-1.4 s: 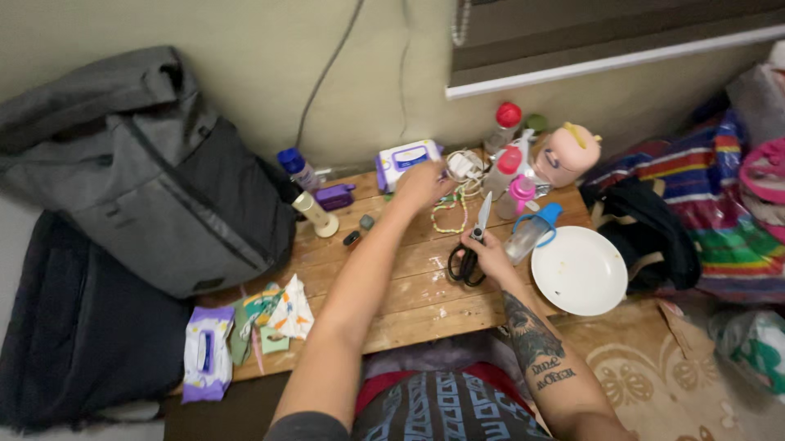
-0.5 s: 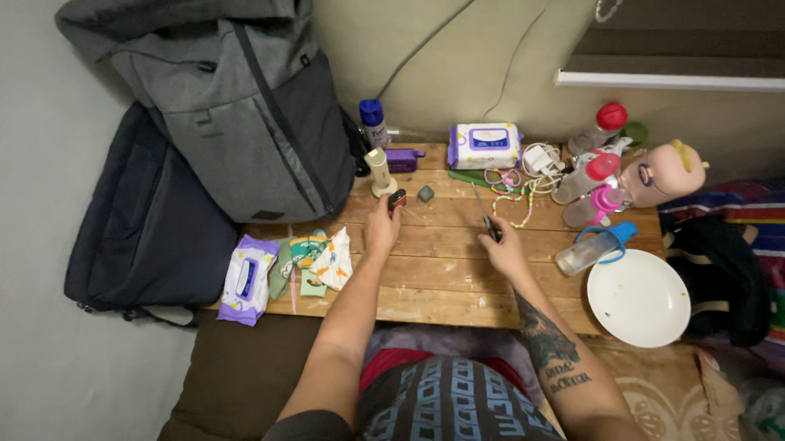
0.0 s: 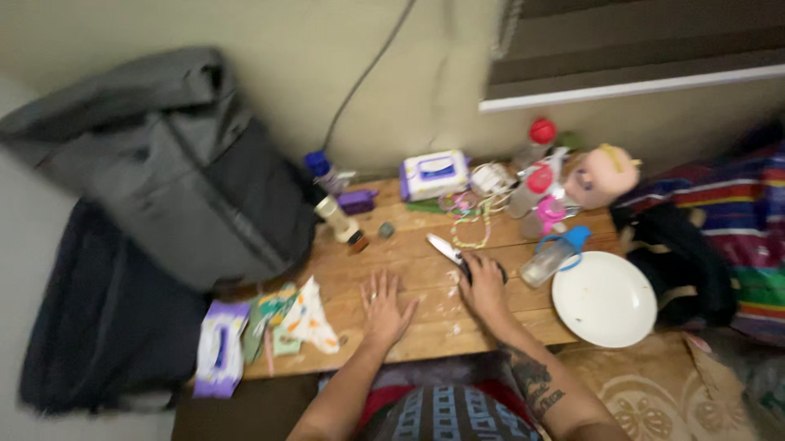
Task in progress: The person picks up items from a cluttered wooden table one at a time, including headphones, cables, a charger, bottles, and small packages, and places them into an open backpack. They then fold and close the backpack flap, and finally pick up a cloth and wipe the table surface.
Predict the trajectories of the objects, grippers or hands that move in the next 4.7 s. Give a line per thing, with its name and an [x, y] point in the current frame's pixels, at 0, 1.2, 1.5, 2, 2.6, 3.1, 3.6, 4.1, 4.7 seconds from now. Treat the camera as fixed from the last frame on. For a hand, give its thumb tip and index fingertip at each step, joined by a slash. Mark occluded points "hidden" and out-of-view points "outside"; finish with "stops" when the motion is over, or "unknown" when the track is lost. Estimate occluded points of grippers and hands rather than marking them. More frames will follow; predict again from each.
black-handled scissors: [464, 260] [484, 282] stops
baby bottle with coral-red cap: [531, 190] [531, 190] [578, 188] [529, 213] [320, 281] [318, 284] [348, 285] [348, 285] [324, 277]
baby bottle with blue cap and handles: [554, 255] [554, 255] [586, 266] [607, 270] [355, 263] [355, 259] [362, 254] stops
baby bottle with pink cap and handles: [543, 217] [543, 217] [543, 217] [543, 217] [543, 217] [543, 217] [572, 218] [536, 242] [369, 287]
left hand: [415, 301]/[393, 275] [459, 293]/[456, 267] [553, 221]/[583, 190] [522, 222]/[528, 191] [328, 284]/[308, 265] [339, 286]/[296, 253] [582, 240]/[579, 208] [561, 259]/[550, 228] [337, 290]/[312, 266]
right hand: [461, 276]/[463, 250] [520, 282]/[528, 276] [586, 253]/[615, 254] [599, 253]/[632, 247] [358, 279]/[362, 245] [353, 286]/[363, 246] [577, 240]/[608, 223] [526, 256]/[542, 235] [364, 312]/[368, 278]

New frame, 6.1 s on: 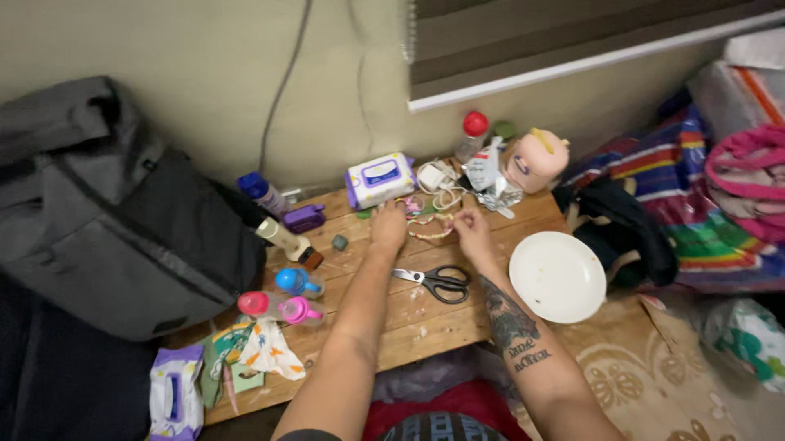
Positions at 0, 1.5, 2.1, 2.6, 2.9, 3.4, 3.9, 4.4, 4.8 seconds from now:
bunch of colorful bead necklaces and bracelets: [428, 220] [251, 222] [94, 239] [85, 216] [84, 216] [96, 211] [175, 217] [147, 249] [193, 285]
gray roll-top backpack: [123, 214] [123, 214] [123, 214] [83, 205] [72, 210] [45, 224] [42, 217] [49, 228] [47, 231]
left hand: [403, 212]/[404, 201] [211, 234]/[223, 221] [83, 234]/[77, 249] [86, 220]/[49, 226] [93, 222]/[51, 229] [93, 204]/[76, 216] [145, 232]/[127, 230] [104, 292]/[108, 275] [119, 273]/[112, 267]
right hand: [454, 216]/[455, 213] [246, 206]/[239, 196] [122, 239]/[129, 224] [110, 237]/[113, 225] [129, 247]/[137, 239] [148, 252]/[141, 238] [162, 235]/[156, 233] [130, 254]/[119, 250] [157, 261]/[148, 256]

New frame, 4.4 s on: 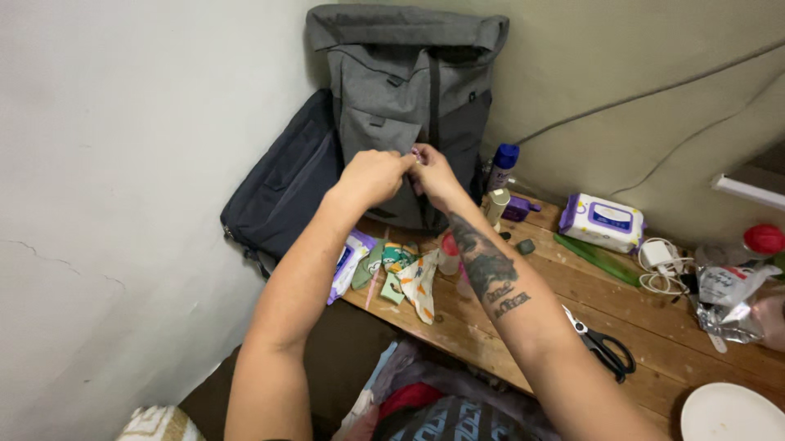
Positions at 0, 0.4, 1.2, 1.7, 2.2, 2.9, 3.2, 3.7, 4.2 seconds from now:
bunch of colorful bead necklaces and bracelets: [416, 162] [421, 208] [428, 209] stops
gray roll-top backpack: [407, 113] [406, 114] [391, 116] [430, 128] [430, 128] [430, 128] [430, 128] [427, 118] [426, 120]
left hand: [399, 174]/[407, 165] [417, 170]/[416, 162] [421, 203]/[415, 192] [653, 313]/[647, 292] [750, 332]/[750, 311] [730, 322]/[741, 291] [540, 204]/[540, 179] [419, 215]/[407, 183] [426, 227]/[406, 191]
right hand: [412, 159]/[407, 151] [421, 176]/[419, 168] [574, 238]/[573, 231] [717, 316]/[723, 313] [766, 360]/outside [719, 314]/[733, 301] [587, 235]/[591, 227] [443, 227]/[455, 221] [438, 222]/[446, 219]

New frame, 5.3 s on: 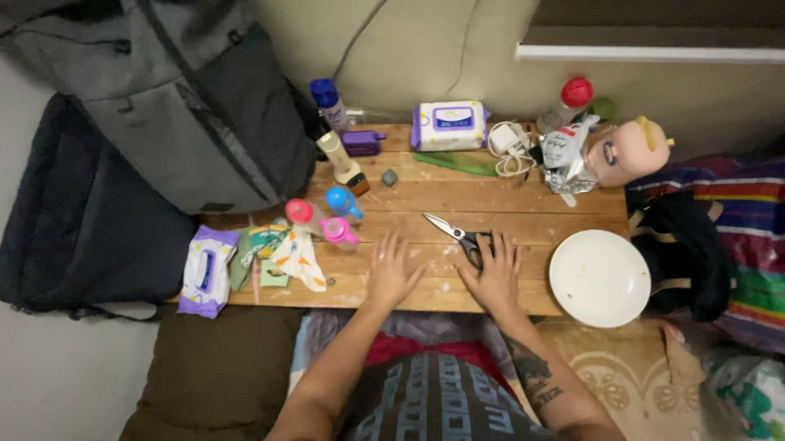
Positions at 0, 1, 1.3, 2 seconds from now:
left hand: [426, 269]/[407, 238] [424, 274]/[399, 239] [424, 274]/[404, 237] [390, 342]/[382, 323]
right hand: [457, 269]/[478, 240] [463, 253]/[479, 223] [465, 251]/[480, 223] [470, 260]/[488, 236]

